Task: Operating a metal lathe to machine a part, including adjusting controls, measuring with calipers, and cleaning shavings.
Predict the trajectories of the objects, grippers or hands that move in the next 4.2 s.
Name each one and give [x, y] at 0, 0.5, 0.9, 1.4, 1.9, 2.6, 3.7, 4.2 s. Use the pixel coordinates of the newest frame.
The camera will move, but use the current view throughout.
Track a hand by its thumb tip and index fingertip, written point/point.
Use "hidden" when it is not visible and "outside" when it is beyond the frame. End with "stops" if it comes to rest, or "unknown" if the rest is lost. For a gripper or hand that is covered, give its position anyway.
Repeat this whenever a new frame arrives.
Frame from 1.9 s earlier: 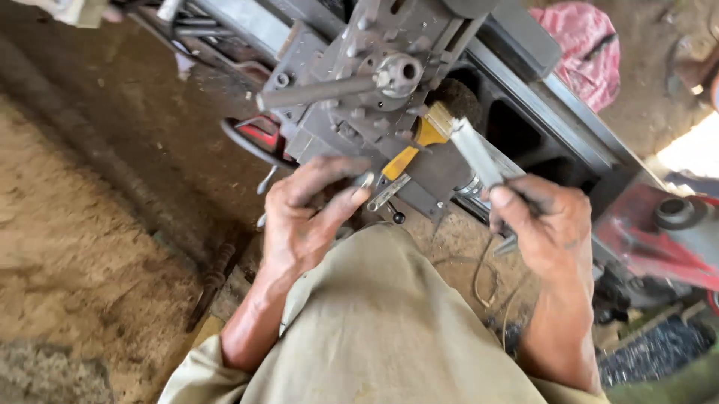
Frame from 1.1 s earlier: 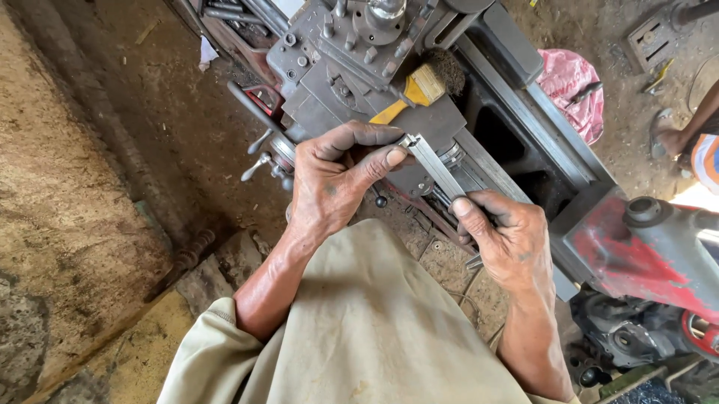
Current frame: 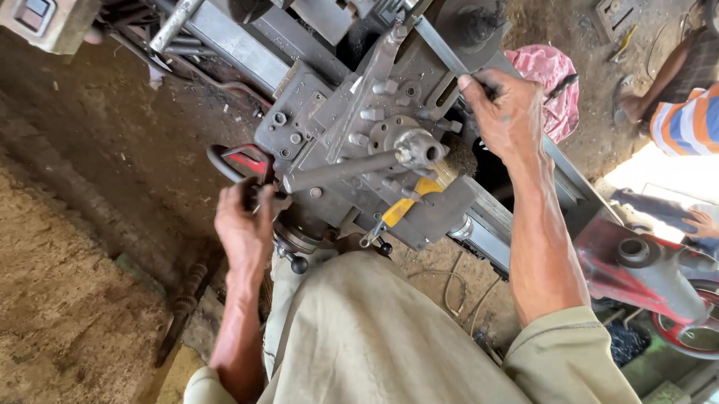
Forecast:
lathe carriage with tool post: [393, 140] [399, 145] [399, 144] [399, 141] [405, 145] [411, 151] [404, 144] [408, 144]
left hand: [273, 191]/[259, 181] [246, 214]/[239, 210] [246, 210]/[239, 205] [246, 208]/[229, 198] [248, 176]/[206, 168] [202, 140]/[232, 147] [221, 192]/[219, 208] [284, 249]/[249, 234]
right hand: [462, 79]/[465, 98] [454, 66]/[461, 89] [455, 64]/[462, 84] stops

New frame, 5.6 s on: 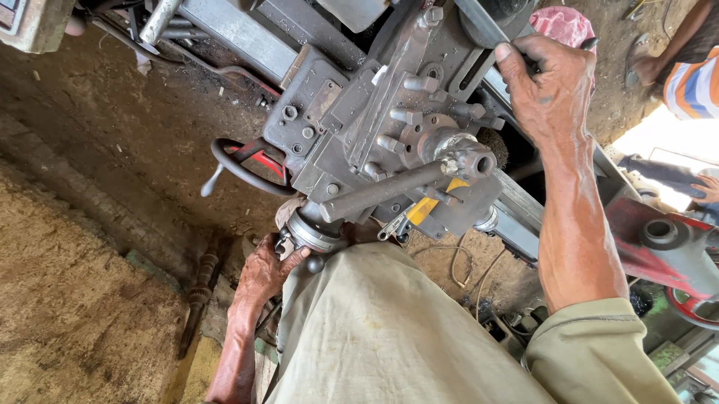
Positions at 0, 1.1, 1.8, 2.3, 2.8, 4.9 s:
steel vernier caliper: [486, 25] [480, 27] [480, 27] [478, 26] [490, 42] [442, 293]
cross-slide ball crank with dial: [308, 242] [307, 243] [307, 242] [306, 241] [306, 238] [323, 230]
lathe carriage with tool post: [431, 139] [432, 137] [432, 138] [437, 135] [433, 121] [459, 102]
right hand: [498, 42]/[502, 60] [494, 43]/[501, 65] [494, 44]/[498, 62] [491, 45]/[499, 70] [496, 50]/[524, 91] [436, 310]/[445, 282]

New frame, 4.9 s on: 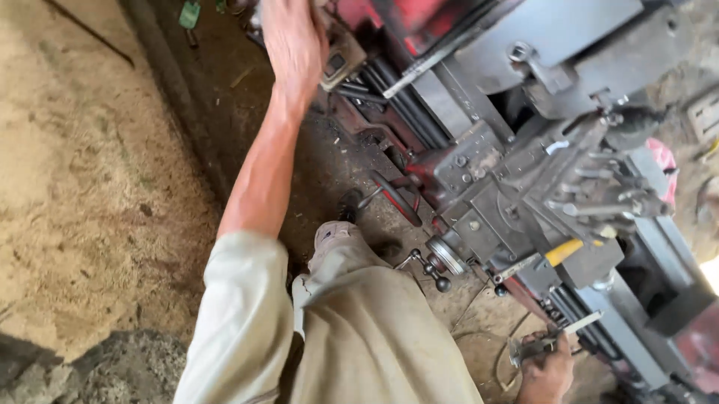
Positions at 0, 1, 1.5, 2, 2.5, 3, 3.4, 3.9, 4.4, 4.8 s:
steel vernier caliper: [550, 339] [528, 277] stops
cross-slide ball crank with dial: [437, 264] [423, 265] [414, 258] [425, 261] [428, 263] [431, 265] [435, 265] [432, 264] [432, 265] [444, 268]
lathe carriage with tool post: [584, 185] [537, 181] [529, 174] [538, 177] [547, 180] [553, 181] [557, 183] [555, 180] [558, 181] [570, 184]
right hand: [541, 356]/[548, 333] [559, 277]/[554, 276] [567, 274]/[562, 274] [564, 272]/[563, 274] [579, 283]/[582, 286] [579, 285]/[580, 287] [578, 284]/[578, 287] [585, 286]/[583, 290] [592, 292]/[591, 295] [596, 299]/[594, 303]

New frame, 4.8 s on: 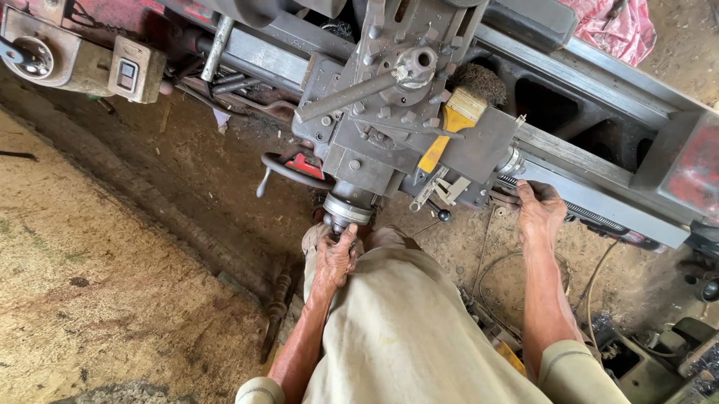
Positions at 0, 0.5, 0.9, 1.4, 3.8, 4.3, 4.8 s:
lathe carriage with tool post: [403, 71] [402, 72] [408, 77] [412, 81] [409, 82] [411, 82] [408, 120]
left hand: [357, 220]/[353, 240] [358, 224]/[353, 236] [349, 242]/[341, 244] [257, 165]/[248, 170] [278, 162]/[270, 167] [283, 164]/[275, 171] [296, 181]/[293, 172]
right hand: [522, 183]/[526, 187] [537, 182]/[541, 184] [349, 191]/[349, 172] [335, 167]/[341, 168] unknown

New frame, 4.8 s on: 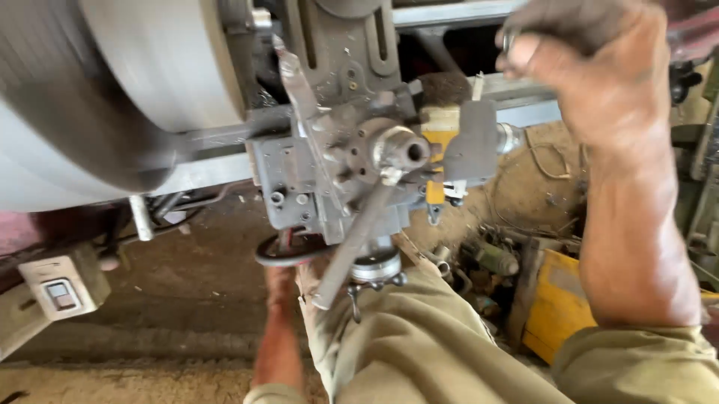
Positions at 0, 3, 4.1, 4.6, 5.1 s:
black and red carriage handwheel: [294, 249] [313, 247] [318, 230] stops
lathe carriage with tool post: [376, 151] [375, 173] [389, 109] stops
left hand: [298, 254]/[289, 246] [340, 252]/[339, 246] [66, 342]/[73, 338] outside outside
right hand: [510, 40]/[510, 27] [552, 173]/[564, 164] unknown

